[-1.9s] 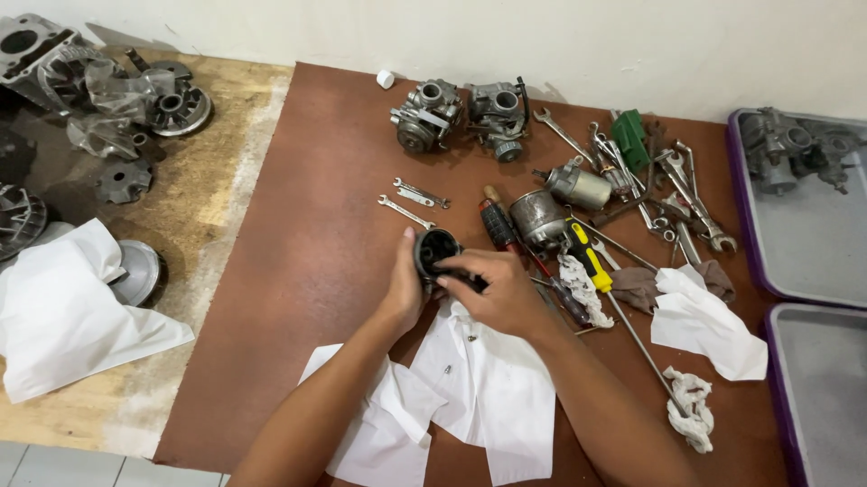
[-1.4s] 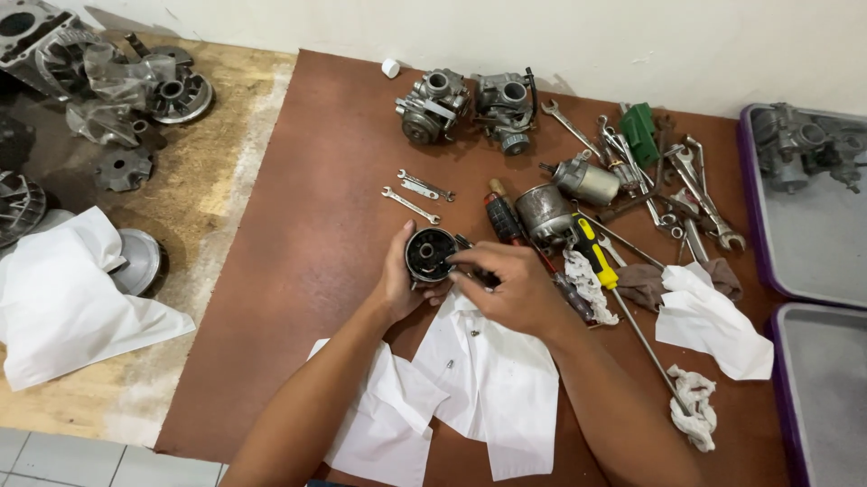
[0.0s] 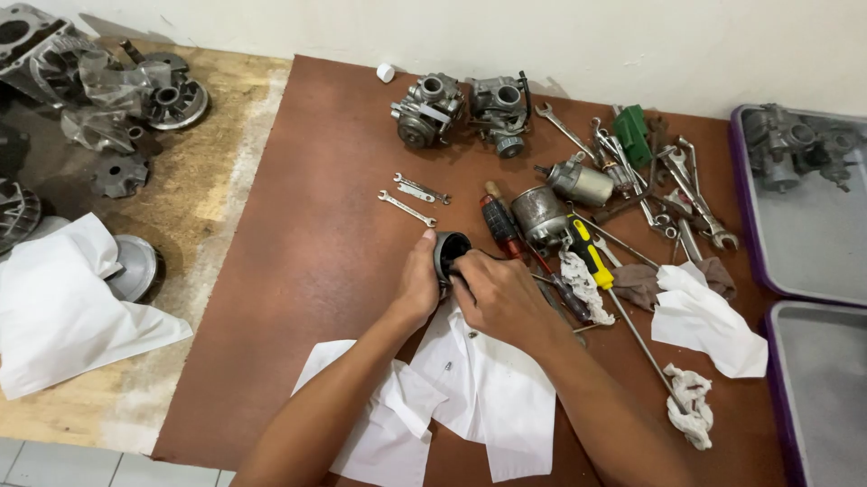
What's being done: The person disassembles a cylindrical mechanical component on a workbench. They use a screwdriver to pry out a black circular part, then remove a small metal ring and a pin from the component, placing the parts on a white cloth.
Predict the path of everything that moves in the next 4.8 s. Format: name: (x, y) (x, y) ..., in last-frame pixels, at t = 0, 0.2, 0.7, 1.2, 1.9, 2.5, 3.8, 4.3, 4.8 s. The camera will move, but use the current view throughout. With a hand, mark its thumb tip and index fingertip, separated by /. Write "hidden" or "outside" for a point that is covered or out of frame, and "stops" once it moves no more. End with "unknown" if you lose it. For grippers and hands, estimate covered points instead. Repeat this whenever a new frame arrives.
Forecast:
round metal motor end housing: (451, 257) (446, 260) (442, 271) (450, 274) (453, 268) (443, 261) (436, 268) (412, 248) (420, 268)
black circular brush holder plate: (455, 253) (450, 257) (443, 270) (454, 273) (457, 265) (444, 258) (436, 269) (460, 255) (486, 239)
left hand: (442, 230)/(452, 248) (439, 221)/(454, 257) (422, 225)/(446, 278) (443, 230)/(449, 288) (444, 231)/(453, 273) (425, 220)/(435, 270) (409, 222)/(438, 279) (388, 209)/(420, 260) (400, 223)/(437, 277)
right hand: (453, 272)/(459, 272) (466, 276)/(460, 273) (460, 283)/(441, 280) (461, 292)/(451, 282) (455, 289)/(455, 285) (500, 293)/(501, 279) (457, 284)/(454, 275) (494, 269)/(485, 268) (511, 248)/(507, 243)

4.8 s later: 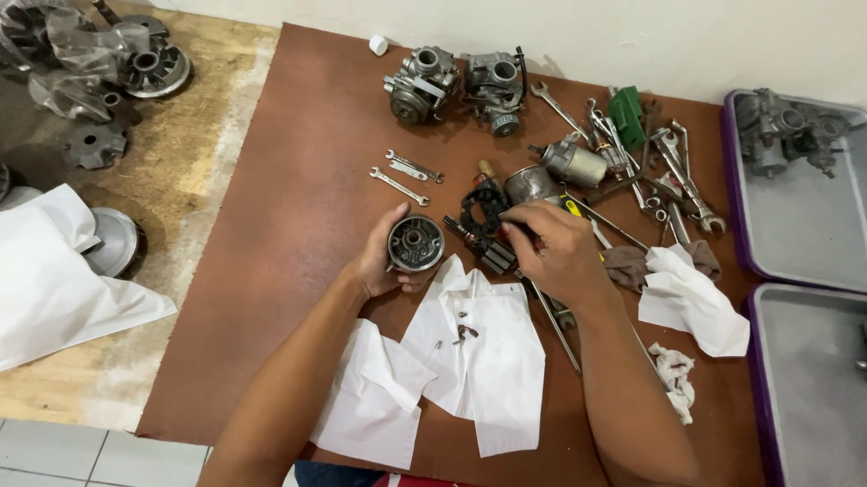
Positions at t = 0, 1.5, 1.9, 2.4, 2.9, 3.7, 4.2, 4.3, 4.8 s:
black circular brush holder plate: (484, 212) (483, 233) (477, 233) (487, 235) (491, 244) stops
right hand: (508, 222)/(505, 217) (504, 238)/(497, 227) (511, 242)/(499, 232) (522, 239)/(517, 229) (525, 248)/(526, 245) (527, 247)/(534, 250) (527, 248)/(529, 250) (527, 248)/(529, 249) (524, 241)/(526, 242)

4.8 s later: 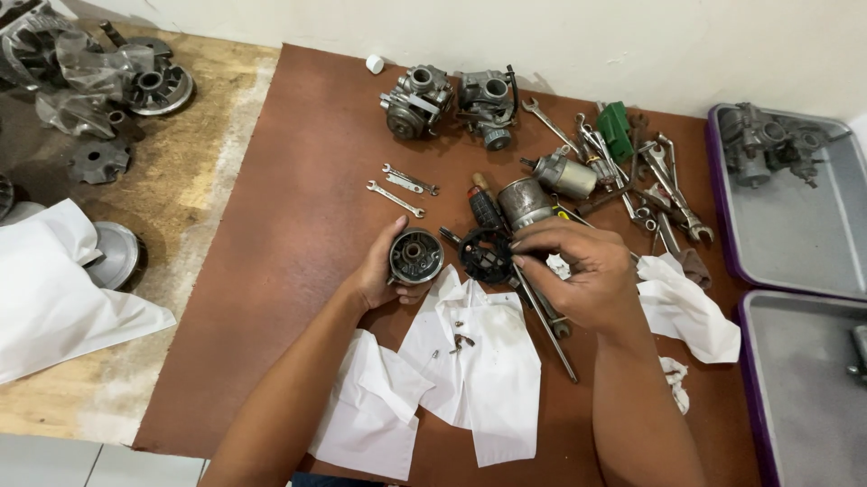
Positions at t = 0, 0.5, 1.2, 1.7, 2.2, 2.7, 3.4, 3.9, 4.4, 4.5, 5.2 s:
black circular brush holder plate: (486, 256) (487, 255) (491, 225) (494, 219) (506, 233) (510, 230) (501, 228) (476, 271) (473, 297) stops
right hand: (518, 254)/(520, 254) (519, 256)/(521, 256) (526, 235)/(530, 229) (528, 224)/(532, 220) (534, 239)/(538, 221) (534, 236)/(538, 218) (527, 237)/(535, 222) (493, 269)/(496, 264) (492, 294)/(488, 292) (494, 294)/(490, 292) (489, 336)/(481, 331)

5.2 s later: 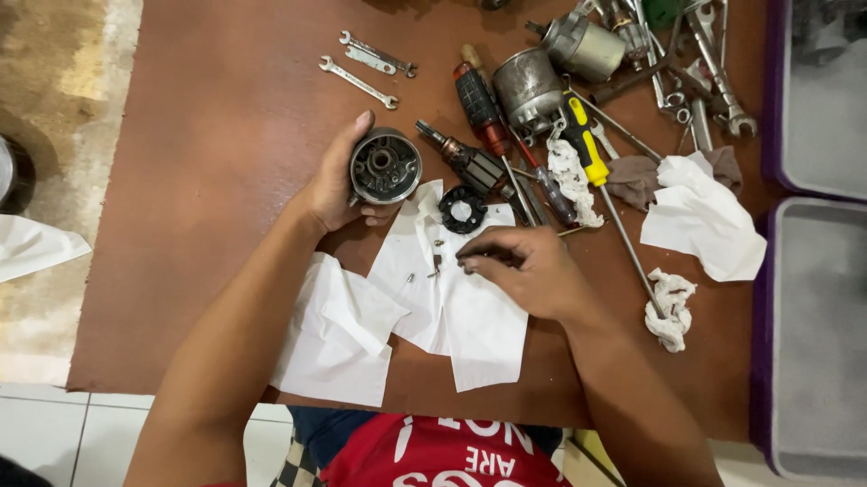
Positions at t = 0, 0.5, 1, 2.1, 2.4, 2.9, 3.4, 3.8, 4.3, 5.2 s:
round metal motor end housing: (385, 168) (391, 166) (390, 169) (397, 180) (399, 186) (401, 185) (401, 184) (402, 206) (401, 192) (417, 190)
black circular brush holder plate: (462, 210) (462, 210) (462, 210) (462, 210) (462, 210) (462, 210) (461, 204) (423, 209) (426, 217) (481, 277)
small carbon brush with copper wire and metal terminal: (461, 261) (512, 249) (508, 213) (490, 221) (490, 217) (474, 236) (471, 251) (440, 252) (443, 259) (495, 290)
left hand: (352, 106)/(408, 173) (362, 100)/(409, 172) (357, 103)/(412, 176) (377, 116)/(413, 183) (380, 118)/(407, 193) (383, 119)/(407, 194) (375, 119)/(395, 196) (388, 126)/(384, 214) (378, 124)/(386, 206) (399, 122)/(419, 197)
right hand: (475, 262)/(465, 257) (509, 255)/(492, 244) (515, 222)/(519, 199) (495, 230)/(494, 219) (494, 231)/(495, 219) (479, 240)/(475, 233) (473, 254)/(468, 267) (446, 255)/(441, 270) (452, 266)/(447, 282) (507, 304)/(496, 290)

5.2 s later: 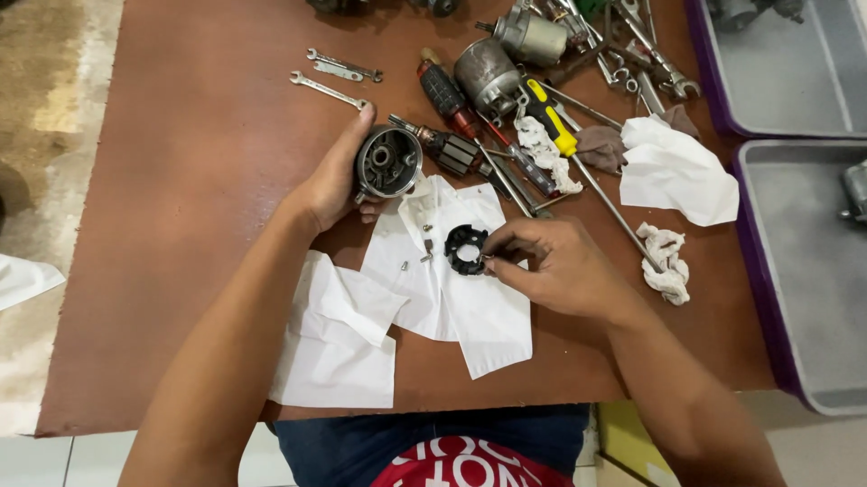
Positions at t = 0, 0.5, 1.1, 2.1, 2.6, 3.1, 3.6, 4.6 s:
round metal motor end housing: (389, 161) (393, 171) (394, 173) (388, 169) (392, 169) (394, 172) (404, 181) (403, 185)
small carbon brush with copper wire and metal terminal: (485, 258) (471, 234) (469, 227) (480, 220) (466, 240) (477, 231) (474, 228) hidden
left hand: (360, 88)/(393, 173) (375, 92)/(397, 178) (376, 97)/(399, 181) (368, 98)/(394, 178) (373, 99)/(396, 177) (380, 97)/(397, 181) (402, 123)/(405, 187) (404, 129)/(399, 195)
right hand: (500, 267)/(485, 254) (482, 241)/(469, 232) (482, 235)/(472, 228) (487, 227)/(485, 216) (475, 238)/(469, 237) (481, 235)/(477, 227) (484, 235)/(481, 223) (464, 235)/(465, 231)

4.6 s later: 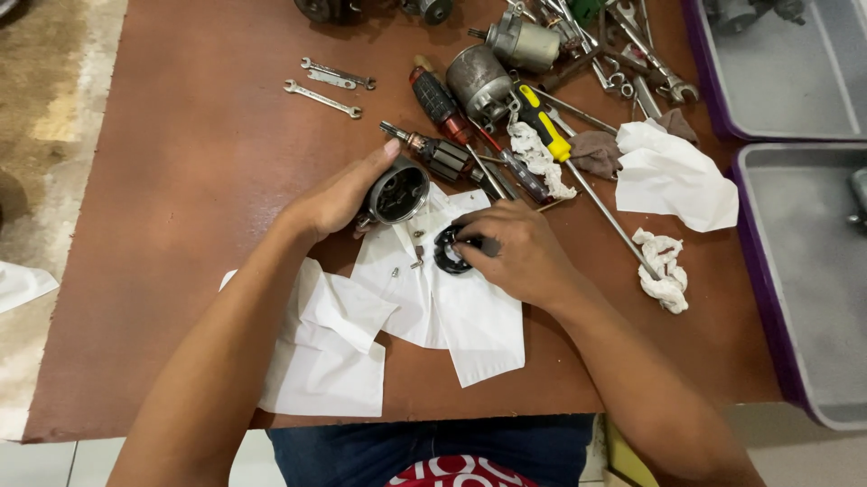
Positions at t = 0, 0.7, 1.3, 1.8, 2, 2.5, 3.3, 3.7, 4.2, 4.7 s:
round metal motor end housing: (397, 193) (391, 191) (355, 194) (368, 211) (374, 211) (377, 224) stops
black circular brush holder plate: (458, 249) (460, 247) (463, 254) (457, 258) (444, 269) stops
left hand: (397, 138)/(394, 203) (400, 128)/(400, 197) (347, 133)/(362, 205) (363, 155)/(368, 217) (374, 153)/(367, 222) (385, 168)/(364, 234) (382, 166)/(365, 228) (383, 165)/(364, 231) stops
right hand: (459, 243)/(460, 239) (461, 243)/(460, 239) (465, 248)/(464, 244) (460, 258)/(455, 246) (464, 259)/(455, 245) (375, 239)/(371, 234) (431, 289)/(436, 286) (416, 246)/(416, 231) (415, 219)/(399, 209) (410, 216)/(412, 200)

